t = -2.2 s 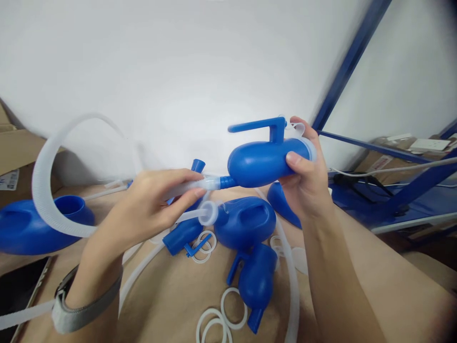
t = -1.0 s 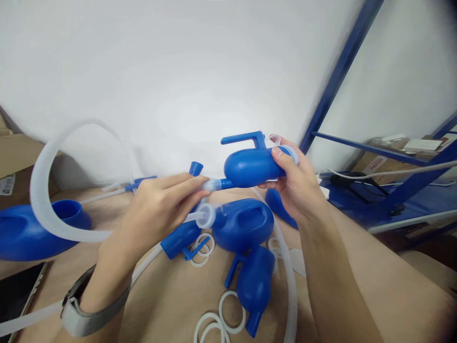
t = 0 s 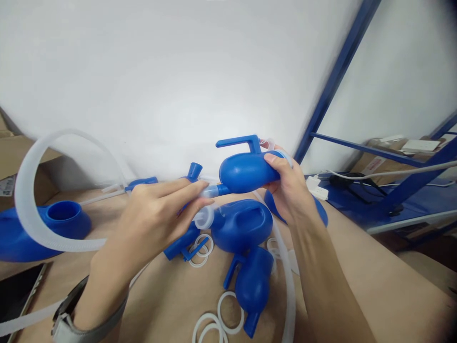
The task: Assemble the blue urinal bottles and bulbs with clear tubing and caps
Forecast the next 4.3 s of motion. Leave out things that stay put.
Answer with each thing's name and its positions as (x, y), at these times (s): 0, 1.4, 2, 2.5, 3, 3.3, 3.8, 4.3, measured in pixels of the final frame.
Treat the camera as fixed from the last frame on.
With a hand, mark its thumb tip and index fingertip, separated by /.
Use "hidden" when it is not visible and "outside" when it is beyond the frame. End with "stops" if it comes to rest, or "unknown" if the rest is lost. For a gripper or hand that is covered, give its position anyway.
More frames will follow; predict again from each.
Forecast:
blue bulb with handle and clear cap: (251, 171) (277, 174) (273, 170) (270, 176) (261, 170) (255, 171) (256, 172) (267, 174)
clear corrugated tube: (26, 176) (22, 224) (47, 176) (26, 177) (43, 179) (72, 179) (72, 177) (66, 184)
left hand: (207, 197)/(210, 189) (223, 195)/(213, 216) (223, 194)/(220, 200) (226, 201)/(219, 212) (225, 196)/(224, 180) (218, 193)/(219, 183) (221, 191)/(219, 186) (229, 196)/(229, 189)
right hand: (263, 151)/(257, 142) (291, 158)/(295, 136) (282, 157)/(286, 140) (277, 171)/(283, 140) (270, 154)/(271, 141) (266, 153)/(262, 148) (267, 158)/(268, 151) (282, 162)/(286, 148)

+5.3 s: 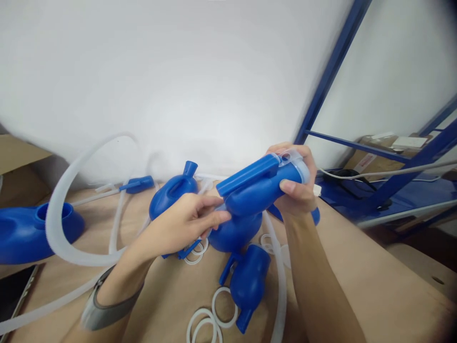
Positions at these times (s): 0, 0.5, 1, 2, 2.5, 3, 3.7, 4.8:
blue bulb with handle and clear cap: (263, 188) (266, 193) (267, 187) (264, 174) (253, 169) (278, 150) (277, 147) (252, 160)
clear corrugated tube: (56, 205) (52, 204) (46, 209) (34, 216) (55, 196) (69, 183) (65, 182) (31, 191)
left hand: (234, 215)/(218, 228) (226, 209)/(212, 238) (227, 192)/(205, 217) (226, 198)/(216, 222) (223, 193)/(216, 189) (192, 190)/(182, 206) (174, 155)/(184, 159) (211, 177)/(214, 195)
right hand: (287, 183)/(280, 159) (287, 193)/(290, 160) (282, 181)/(289, 158) (278, 150)/(273, 138) (265, 150)/(266, 142) (297, 134)/(302, 133) (301, 132)/(301, 133) (270, 148)/(274, 138)

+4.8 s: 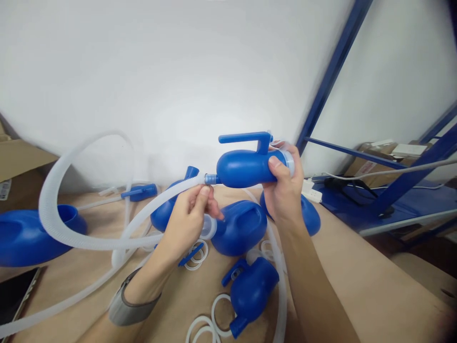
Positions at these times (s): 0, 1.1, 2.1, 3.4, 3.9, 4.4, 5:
blue bulb with handle and clear cap: (251, 168) (254, 165) (252, 167) (249, 169) (211, 134) (233, 182) (211, 183)
clear corrugated tube: (49, 195) (43, 197) (39, 202) (56, 192) (59, 194) (74, 190) (14, 216)
blue urinal bottle: (239, 228) (239, 228) (239, 228) (239, 228) (239, 228) (229, 231) (231, 219)
left hand: (213, 183)/(215, 200) (210, 179)/(218, 189) (209, 185)/(213, 211) (199, 185)/(190, 170) (147, 170)/(154, 172) (202, 183)/(202, 193) (203, 201)/(202, 202)
right hand: (269, 157)/(273, 147) (273, 153)/(275, 145) (270, 156)/(273, 144) (266, 153)/(264, 144) (245, 213)/(237, 178) (228, 222)/(236, 211) (220, 205)/(237, 201)

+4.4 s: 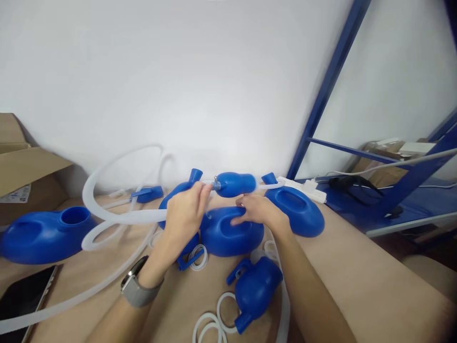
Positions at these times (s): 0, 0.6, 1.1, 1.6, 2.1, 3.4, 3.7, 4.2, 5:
blue bulb with handle and clear cap: (235, 184) (214, 184) (224, 175) (212, 171) (226, 166) (348, 139) (305, 148) (292, 181) (292, 181)
clear corrugated tube: (89, 192) (38, 217) (53, 181) (81, 191) (119, 238) (252, 122) (227, 157) (202, 198) (202, 198)
blue urinal bottle: (232, 232) (234, 219) (229, 211) (227, 201) (227, 205) (311, 157) (298, 175) (287, 198) (302, 212)
blue bulb with handle: (189, 253) (189, 253) (189, 253) (189, 253) (189, 253) (189, 253) (189, 253) (189, 253) (180, 242)
left hand: (205, 185)/(205, 195) (207, 202)/(205, 203) (200, 194)/(199, 191) (216, 200)/(213, 205) (207, 191)/(203, 188) (222, 212)/(229, 197) (216, 218)/(222, 206) (210, 236)/(217, 215) (179, 246)/(178, 232)
right hand: (231, 223)/(239, 212) (223, 206)/(240, 202) (224, 203)/(234, 196) (227, 196)/(232, 193) (221, 193)/(230, 192) (327, 148)/(343, 145) (301, 157)/(316, 155) (287, 181)/(293, 188) (253, 200)/(252, 189)

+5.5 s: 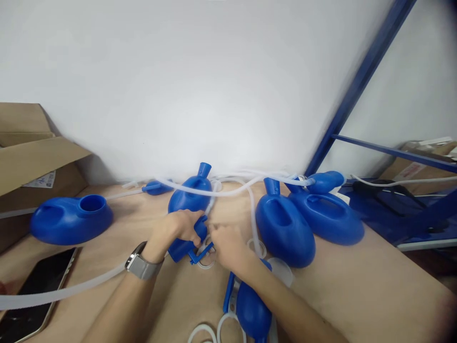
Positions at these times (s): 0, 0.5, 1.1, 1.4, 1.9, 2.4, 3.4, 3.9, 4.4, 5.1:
blue bulb with handle: (188, 240) (193, 229) (200, 241) (187, 253) (182, 229) (184, 235) (182, 220) (172, 209) (179, 205) (178, 211)
white plastic ring: (208, 252) (225, 240) (226, 218) (223, 202) (218, 203) (213, 205) (211, 238) (213, 229) (215, 219) (217, 218)
left hand: (197, 249)/(203, 216) (187, 247)/(199, 210) (193, 236)/(195, 231) (195, 217)/(195, 222) (188, 196)/(190, 199) (194, 206)/(198, 208) (184, 232)/(187, 210) (173, 223)/(177, 197) (184, 214)/(186, 188) (180, 222)/(185, 194)
right hand: (213, 256)/(210, 233) (216, 235)/(206, 230) (220, 215)/(217, 207) (223, 201)/(223, 186) (222, 204)/(220, 186) (214, 207)/(211, 200) (210, 263)/(209, 243) (214, 222)/(217, 227) (209, 222)/(207, 218) (215, 228)/(220, 229)

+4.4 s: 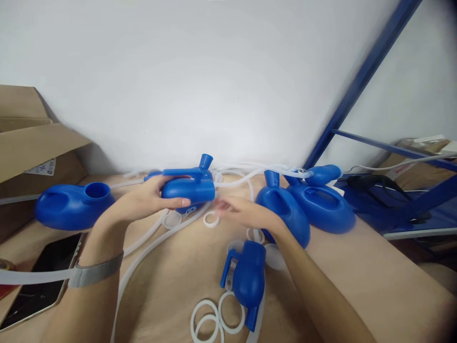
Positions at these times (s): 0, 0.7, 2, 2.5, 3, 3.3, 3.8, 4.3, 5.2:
blue bulb with handle: (187, 191) (186, 197) (192, 192) (192, 191) (192, 191) (193, 192) (195, 192) (196, 192) (188, 196)
white plastic ring: (218, 207) (220, 206) (223, 191) (222, 191) (222, 192) (224, 192) (224, 193) (226, 192) (213, 197)
left hand: (191, 200)/(190, 177) (186, 208)/(190, 182) (191, 199)/(193, 176) (190, 195)/(195, 176) (191, 194)/(195, 175) (195, 195)/(198, 176) (197, 199)/(198, 177) (200, 201)/(200, 177) (194, 212)/(193, 184)
right hand: (213, 209)/(211, 206) (218, 216)/(223, 217) (221, 209)/(217, 176) (221, 210)/(217, 178) (220, 210)/(218, 177) (220, 211)/(218, 176) (222, 212)/(220, 178) (224, 212)/(221, 177) (209, 209)/(205, 182)

